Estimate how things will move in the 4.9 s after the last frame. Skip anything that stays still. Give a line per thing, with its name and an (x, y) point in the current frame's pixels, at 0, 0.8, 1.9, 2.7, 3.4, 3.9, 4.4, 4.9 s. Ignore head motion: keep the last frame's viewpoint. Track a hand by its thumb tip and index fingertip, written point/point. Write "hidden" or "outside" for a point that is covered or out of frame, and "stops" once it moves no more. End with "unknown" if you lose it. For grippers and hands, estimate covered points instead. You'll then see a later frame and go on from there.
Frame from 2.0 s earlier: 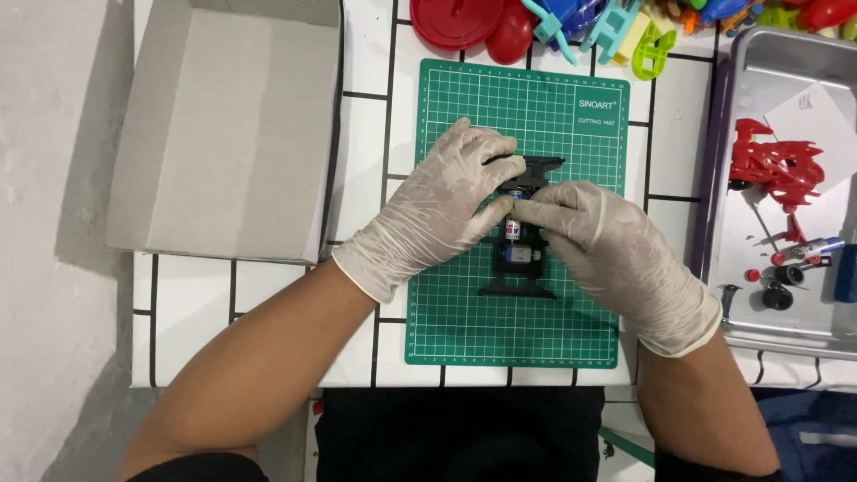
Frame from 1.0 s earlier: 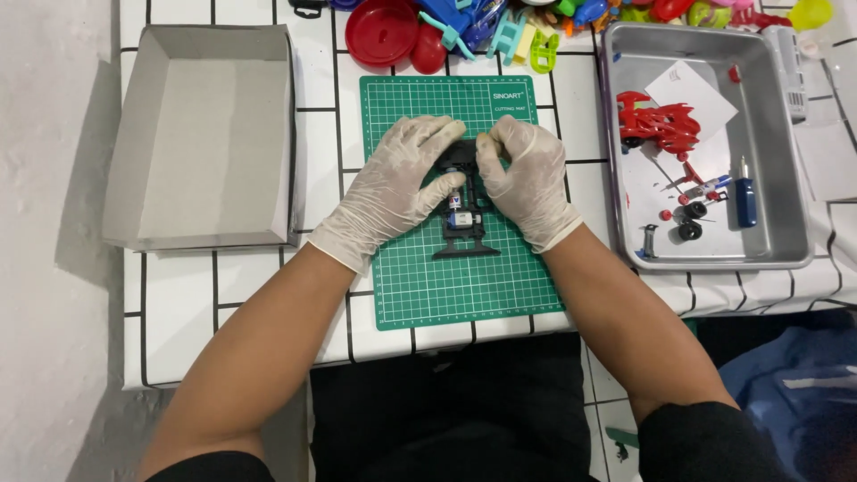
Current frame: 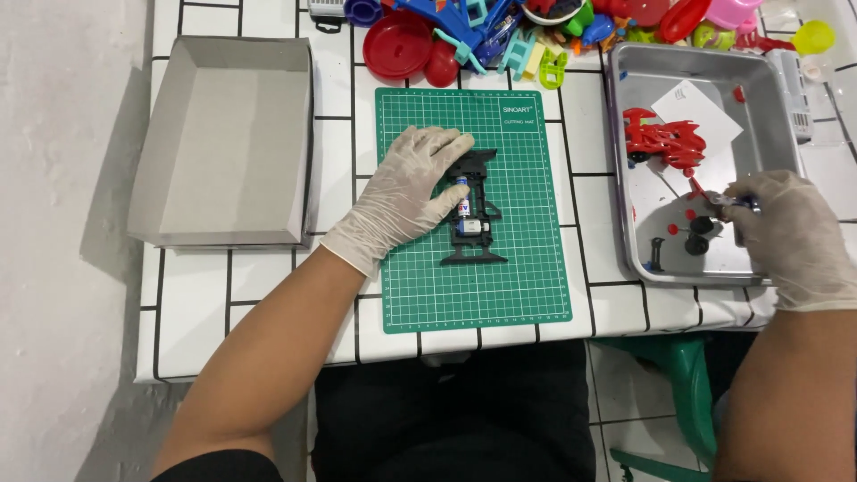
blue and white AA battery: (734, 204) (492, 179) (486, 197) (470, 190) stops
left hand: (466, 189)/(471, 138) (469, 193)/(470, 147) (468, 193)/(467, 162) stops
right hand: (731, 206)/(728, 198) (485, 191)/(484, 153) (494, 210)/(477, 181) (471, 191)/(471, 163) (470, 203)/(477, 174) stops

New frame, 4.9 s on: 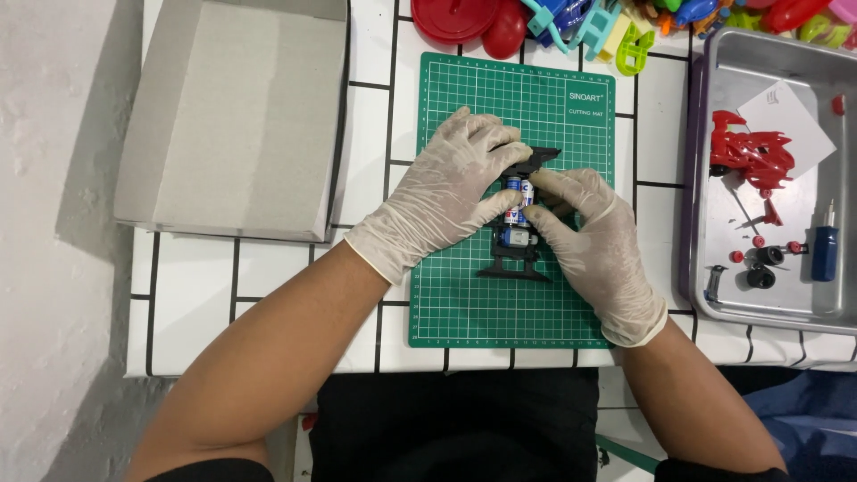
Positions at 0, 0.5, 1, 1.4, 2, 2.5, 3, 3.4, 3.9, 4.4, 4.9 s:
blue and white AA battery: (513, 199) (513, 199) (513, 199) (513, 199) (513, 199) (513, 199) (515, 199) (561, 202) (785, 240) (717, 240) (721, 247)
blue and white AA battery: (528, 201) (526, 200) (535, 201) (714, 205) (727, 223) (735, 234) stops
left hand: (525, 197)/(524, 158) (523, 195)/(525, 158) (524, 197)/(528, 156) (522, 196)/(533, 154) (509, 178)/(532, 158) (503, 181)/(530, 156) (506, 186)/(527, 161) (505, 183)/(530, 155) (510, 168)/(527, 133) (509, 155)/(514, 140) (548, 211)/(540, 73)
right hand: (524, 211)/(534, 176) (523, 212)/(535, 176) (533, 204)/(562, 164) (707, 213)/(727, 171) (693, 203)/(704, 202) (509, 210)/(530, 221) (508, 209)/(526, 226) (565, 210)/(559, 234) (781, 244)/(779, 280) (712, 241)/(731, 261) (806, 256)/(783, 239)

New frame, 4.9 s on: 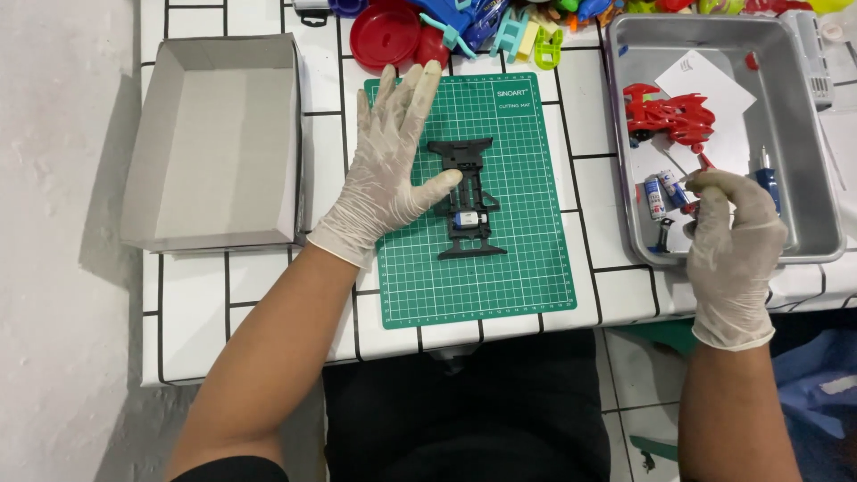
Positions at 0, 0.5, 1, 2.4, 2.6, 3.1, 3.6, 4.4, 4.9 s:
black toy car wheel: (703, 224) (703, 224) (709, 225) (499, 187) (483, 168) (465, 157) (444, 148) (439, 139) (441, 139)
thin metal axle rod: (676, 165) (676, 165) (676, 165) (676, 165) (676, 165) (677, 160) (603, 129) (464, 145) (461, 149)
left hand: (461, 178)/(433, 71) (443, 157)/(468, 132) (456, 172)/(478, 147) (498, 182)/(513, 158) (481, 168)/(497, 140) (467, 159)/(476, 129) (454, 156)/(458, 123) (453, 149)/(456, 115) (454, 145)/(459, 105)
right hand: (718, 189)/(697, 178) (778, 222)/(774, 208) (708, 226)/(725, 219) (652, 169)/(654, 150) (708, 168)/(698, 166) (693, 167)/(695, 185) (607, 156)/(617, 137) (479, 150)/(472, 140) (474, 156)/(468, 149)

